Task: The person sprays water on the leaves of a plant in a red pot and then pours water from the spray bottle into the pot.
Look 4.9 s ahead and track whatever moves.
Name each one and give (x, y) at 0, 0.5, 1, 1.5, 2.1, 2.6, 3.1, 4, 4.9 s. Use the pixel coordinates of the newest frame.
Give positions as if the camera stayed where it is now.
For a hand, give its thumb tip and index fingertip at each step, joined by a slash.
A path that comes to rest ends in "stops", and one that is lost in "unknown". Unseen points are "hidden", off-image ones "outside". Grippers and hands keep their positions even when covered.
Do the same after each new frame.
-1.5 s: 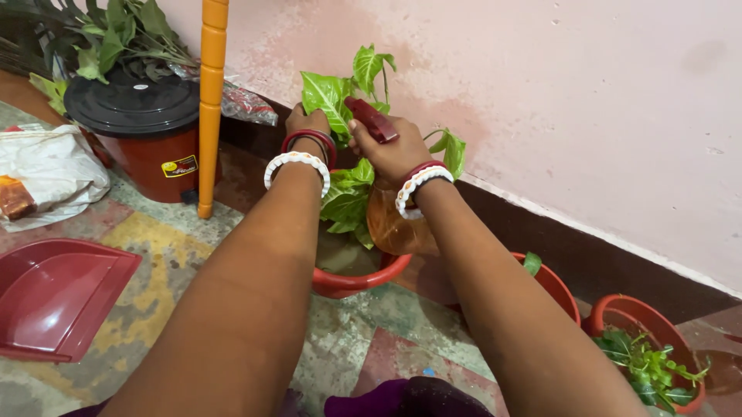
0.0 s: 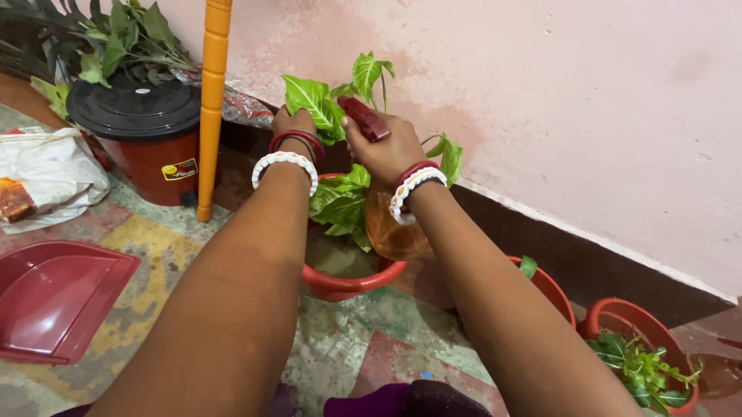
amber spray bottle with dark red trigger head: (387, 217) (388, 218) (389, 216) (392, 216) (400, 215) (404, 219) (406, 221) (412, 227) (412, 224)
right hand: (343, 122)/(347, 131) (337, 125)/(342, 135) (340, 122)/(345, 136) (345, 123)/(351, 140) (355, 125)/(362, 139) (358, 132)/(362, 143) (360, 135)/(361, 135) (363, 142)/(365, 146) (371, 140)/(369, 125)

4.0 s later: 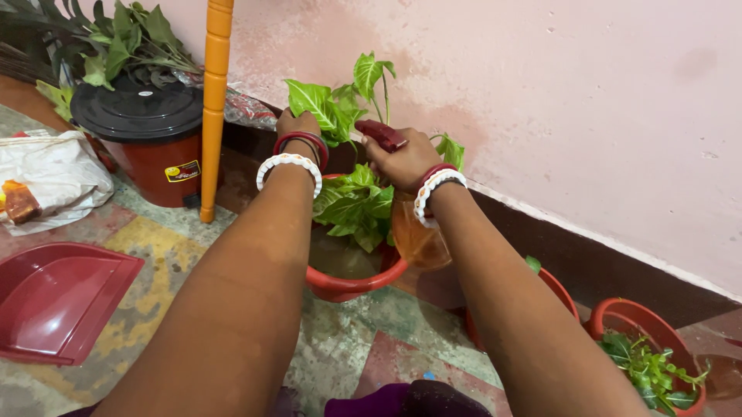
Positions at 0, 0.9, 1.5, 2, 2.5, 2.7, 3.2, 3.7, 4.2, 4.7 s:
amber spray bottle with dark red trigger head: (413, 226) (413, 224) (413, 221) (402, 214) (394, 214) (391, 211) (390, 208) (390, 209) stops
right hand: (365, 142)/(366, 146) (372, 139)/(370, 124) (373, 140)/(375, 138) (358, 129)/(358, 120) (345, 125)/(347, 127) (345, 125)/(349, 135) (351, 120)/(354, 125) (350, 120)/(353, 125) (352, 119)/(356, 128) (350, 124)/(355, 136)

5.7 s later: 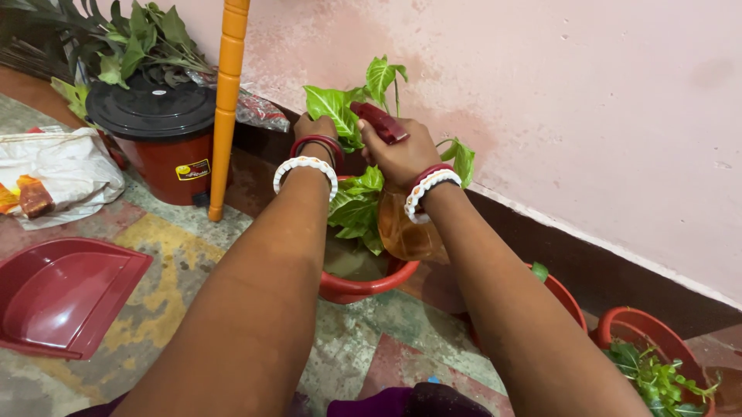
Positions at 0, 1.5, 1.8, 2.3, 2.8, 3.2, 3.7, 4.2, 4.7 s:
amber spray bottle with dark red trigger head: (401, 219) (391, 213) (398, 218) (424, 222) (450, 238) (470, 235) (476, 237) (494, 252) (494, 250)
left hand: (323, 118)/(327, 114) (325, 120)/(327, 115) (328, 120)/(330, 117) (333, 124)/(334, 148) (388, 149)/(392, 185) (435, 162)/(439, 164) (465, 137)/(458, 147) (438, 120)/(439, 129) (440, 134)/(444, 134)
right hand: (357, 125)/(363, 145) (352, 133)/(355, 138) (357, 124)/(362, 144) (397, 141)/(397, 152) (432, 154)/(432, 154) (463, 155)/(458, 162) (478, 158)/(474, 165) (468, 170)/(468, 186) (463, 165)/(463, 183)

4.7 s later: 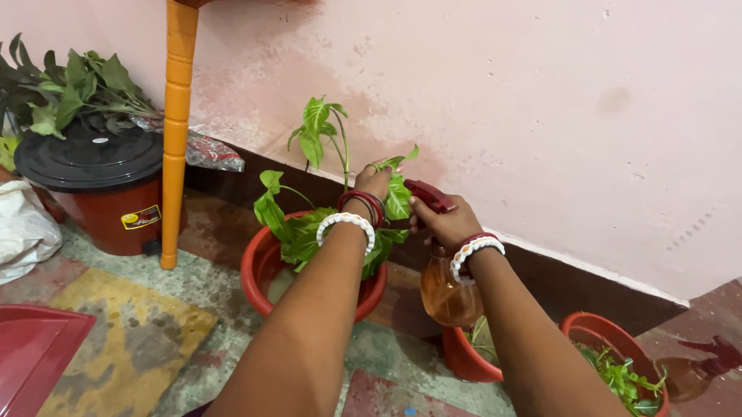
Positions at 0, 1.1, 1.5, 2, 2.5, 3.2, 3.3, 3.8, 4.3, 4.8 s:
left hand: (389, 166)/(393, 165) (388, 164)/(392, 175) (395, 175)/(398, 169) (397, 173)/(396, 172) (391, 172)/(392, 176) (394, 170)/(392, 170) (394, 171)/(395, 172) (391, 181)/(396, 170) stops

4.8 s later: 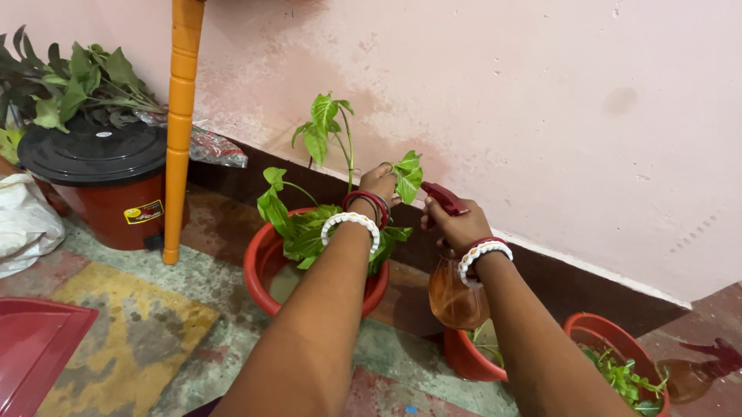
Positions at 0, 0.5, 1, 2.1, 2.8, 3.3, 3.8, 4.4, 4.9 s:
left hand: (396, 175)/(396, 165) (396, 167)/(401, 168) (398, 176)/(392, 159) (394, 174)/(388, 151) (390, 174)/(383, 153) (390, 172)/(390, 156) (392, 186)/(399, 167) stops
right hand: (426, 200)/(424, 217) (426, 201)/(424, 217) (423, 202)/(420, 215) (426, 207)/(427, 222) (431, 210)/(431, 222) (432, 198)/(424, 195) (433, 196)/(429, 204) (438, 202)/(436, 219) (433, 197)/(427, 211)

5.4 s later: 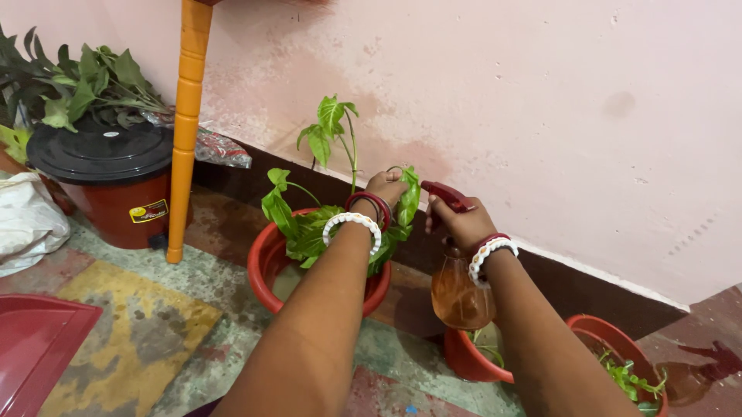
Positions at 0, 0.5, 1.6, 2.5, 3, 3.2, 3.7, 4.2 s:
amber spray bottle with dark red trigger head: (459, 285) (465, 287) (469, 285) (468, 290) (466, 292) (472, 300) (477, 295) (491, 293)
left hand: (405, 186)/(410, 185) (397, 183)/(406, 171) (401, 187)/(408, 166) (406, 185)/(406, 174) (406, 165)/(417, 186) (413, 163)/(412, 187) (421, 184)/(421, 192) (425, 191)/(424, 195)
right hand: (431, 196)/(425, 211) (437, 198)/(429, 195) (441, 199)/(439, 217) (436, 206)/(429, 220) (429, 210)/(426, 226) (431, 216)/(428, 227) (438, 213)/(430, 199) (452, 207)/(443, 200)

